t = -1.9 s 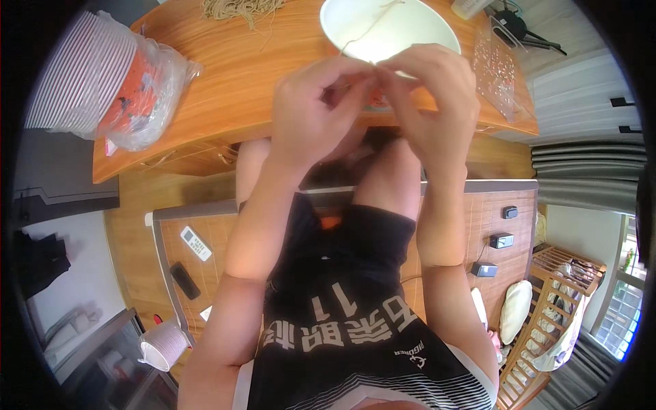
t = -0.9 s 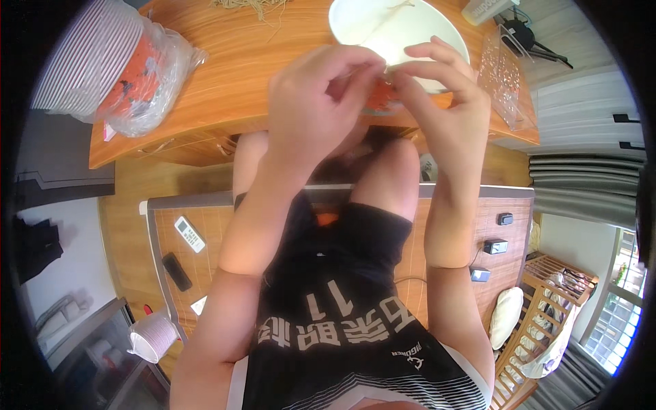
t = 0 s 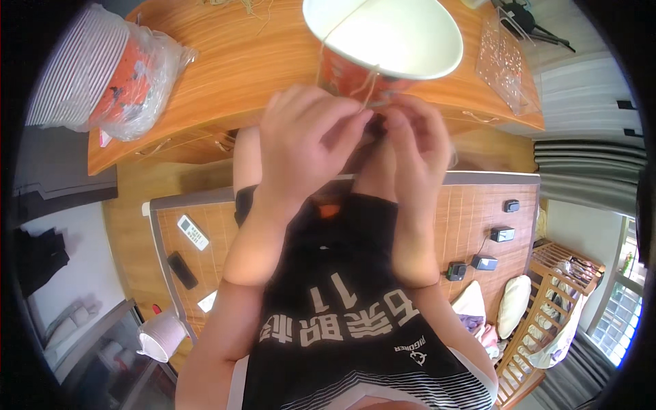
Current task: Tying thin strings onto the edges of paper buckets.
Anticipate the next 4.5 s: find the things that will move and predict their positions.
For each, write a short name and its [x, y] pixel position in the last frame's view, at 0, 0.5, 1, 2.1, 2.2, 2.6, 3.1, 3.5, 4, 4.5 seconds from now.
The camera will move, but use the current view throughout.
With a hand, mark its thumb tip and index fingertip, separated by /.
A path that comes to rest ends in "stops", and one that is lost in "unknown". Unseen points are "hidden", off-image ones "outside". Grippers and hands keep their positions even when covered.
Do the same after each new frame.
thin tan string: [326, 41] [327, 37] [325, 30] [335, 26] [336, 26] [331, 29] [329, 28] [325, 27] [338, 29] [330, 27]
left hand: [357, 110]/[351, 103] [349, 102]/[348, 92] [362, 81]/[347, 75] [354, 77]/[351, 75] [355, 78]/[353, 77] [353, 83]/[352, 78] [362, 83]/[359, 77] [357, 81]/[353, 72] [366, 90]/[364, 77] [356, 87]/[357, 78]
right hand: [393, 112]/[393, 96] [418, 93]/[426, 74] [384, 105]/[364, 92] [333, 113]/[336, 107] [333, 112]/[337, 107] [361, 107]/[360, 90] [359, 98]/[362, 90] [380, 105]/[387, 93] [385, 77]/[384, 69] [384, 88]/[381, 77]

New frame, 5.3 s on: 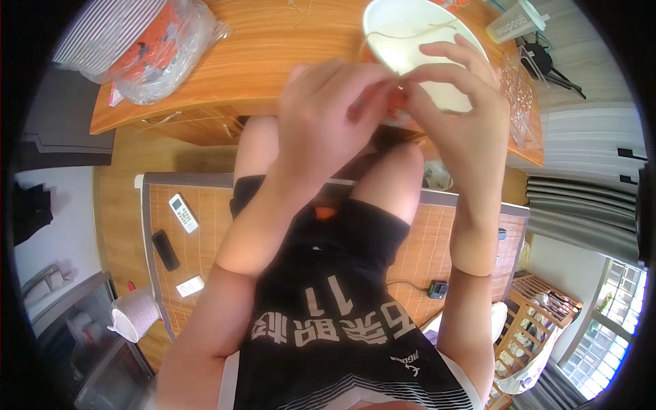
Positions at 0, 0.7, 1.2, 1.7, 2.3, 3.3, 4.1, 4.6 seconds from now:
thin tan string: [381, 35] [385, 42] [384, 37] [392, 39] [359, 47] [337, 55] [356, 39] [351, 55]
left hand: [382, 88]/[386, 79] [399, 89]/[394, 81] [380, 81]/[380, 72] [375, 77]/[383, 74] [337, 101]/[332, 82] [332, 121]/[340, 109] [382, 228]/[419, 120] [376, 140]/[377, 132]
right hand: [417, 90]/[414, 75] [430, 85]/[415, 79] [418, 91]/[406, 74] [405, 91]/[403, 69] [414, 96]/[409, 85] [392, 143]/[394, 139] [364, 151]/[367, 142] [391, 155]/[397, 133]

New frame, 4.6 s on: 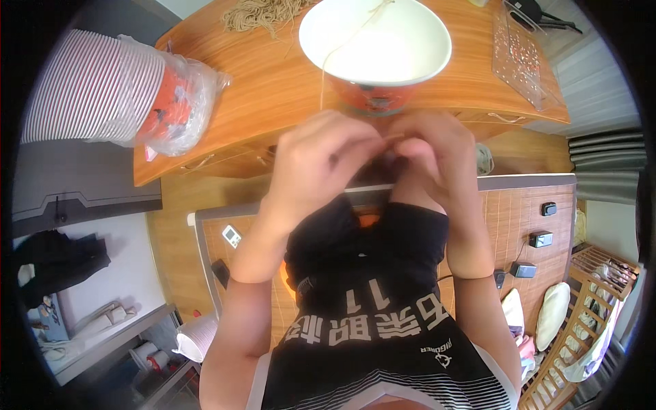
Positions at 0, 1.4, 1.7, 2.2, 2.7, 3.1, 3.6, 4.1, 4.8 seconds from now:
thin tan string: [323, 76] [320, 85] [323, 82] [321, 74] [320, 67] [324, 62] [327, 59] [330, 59] [329, 48]
left hand: [373, 144]/[370, 136] [348, 146]/[344, 136] [357, 143]/[355, 133] [337, 118]/[334, 116] [333, 107]/[329, 105] [342, 112]/[338, 110] [347, 110]/[341, 109] [355, 96]/[349, 91] [333, 80]/[344, 76]
right hand: [384, 156]/[391, 132] [379, 144]/[382, 130] [377, 130]/[387, 137] [424, 96]/[408, 136] [460, 52]/[433, 77] [419, 35]/[417, 63] [396, 45]/[401, 61] [365, 69]/[374, 67] [351, 103]/[347, 94]

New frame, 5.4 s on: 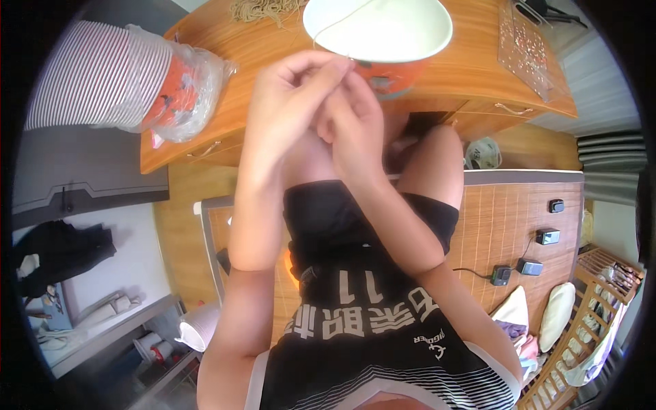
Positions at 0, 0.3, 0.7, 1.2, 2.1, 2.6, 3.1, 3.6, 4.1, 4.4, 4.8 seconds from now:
orange and white paper bucket: [378, 37] [378, 37] [378, 37] [378, 37] [378, 37] [378, 37] [364, 22] stops
left hand: [340, 66]/[349, 68] [334, 59]/[340, 57] [333, 65]/[328, 59] [339, 67]/[341, 63] [336, 66]/[344, 64] [345, 69]/[343, 62] [350, 71]/[354, 58] [350, 73]/[352, 60] [349, 65]/[347, 54] stops
right hand: [324, 87]/[324, 67] [343, 79]/[334, 74] [353, 77]/[342, 76] [351, 83]/[345, 73] [344, 83]/[336, 76] [364, 89]/[367, 78] [369, 58]/[361, 51] [377, 70]/[369, 59] [371, 66]/[366, 59] [370, 61]/[369, 52] [373, 53]/[368, 47]

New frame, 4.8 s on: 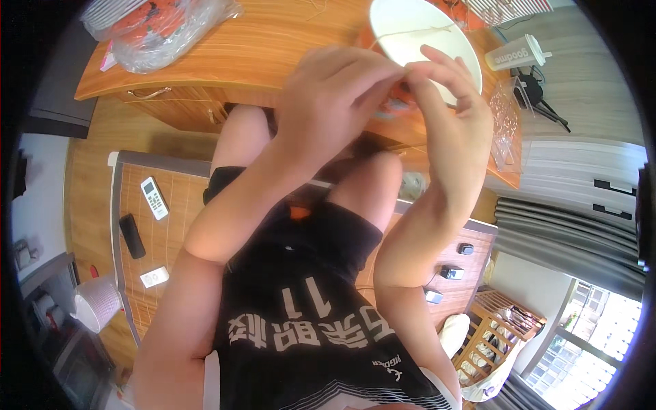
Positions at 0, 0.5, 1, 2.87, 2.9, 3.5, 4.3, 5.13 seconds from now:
orange and white paper bucket: [420, 51] [419, 52] [423, 53] [434, 50] [434, 54] hidden outside outside
left hand: [387, 76]/[393, 65] [385, 77]/[394, 66] [387, 71]/[396, 61] [364, 48]/[366, 30] [364, 48]/[368, 27] unknown
right hand: [416, 80]/[410, 71] [416, 74]/[410, 68] [411, 75]/[409, 65] [422, 106]/[429, 99] [426, 114]/[435, 106] unknown

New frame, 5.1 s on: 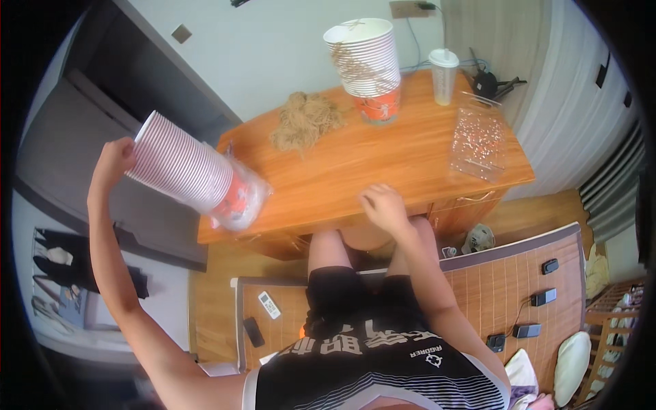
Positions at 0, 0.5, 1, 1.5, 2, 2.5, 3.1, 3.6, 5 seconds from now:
orange and white paper bucket: [144, 135] [129, 124] [228, 133] [365, 165] [368, 162] [368, 162] [368, 161] [356, 169] [356, 172]
thin tan string: hidden hidden hidden hidden [304, 153] [328, 251] [313, 251] [315, 222] [337, 193]
left hand: [128, 157]/[129, 150] [111, 134]/[112, 125] unknown
right hand: [363, 198]/[365, 197] [365, 199]/[366, 198] [366, 195]/[393, 156] [369, 204]/[377, 195] [388, 233]/[402, 213] [340, 282]/[331, 270] [387, 194]/[379, 176] [355, 199]/[345, 182] [346, 183]/[341, 176]

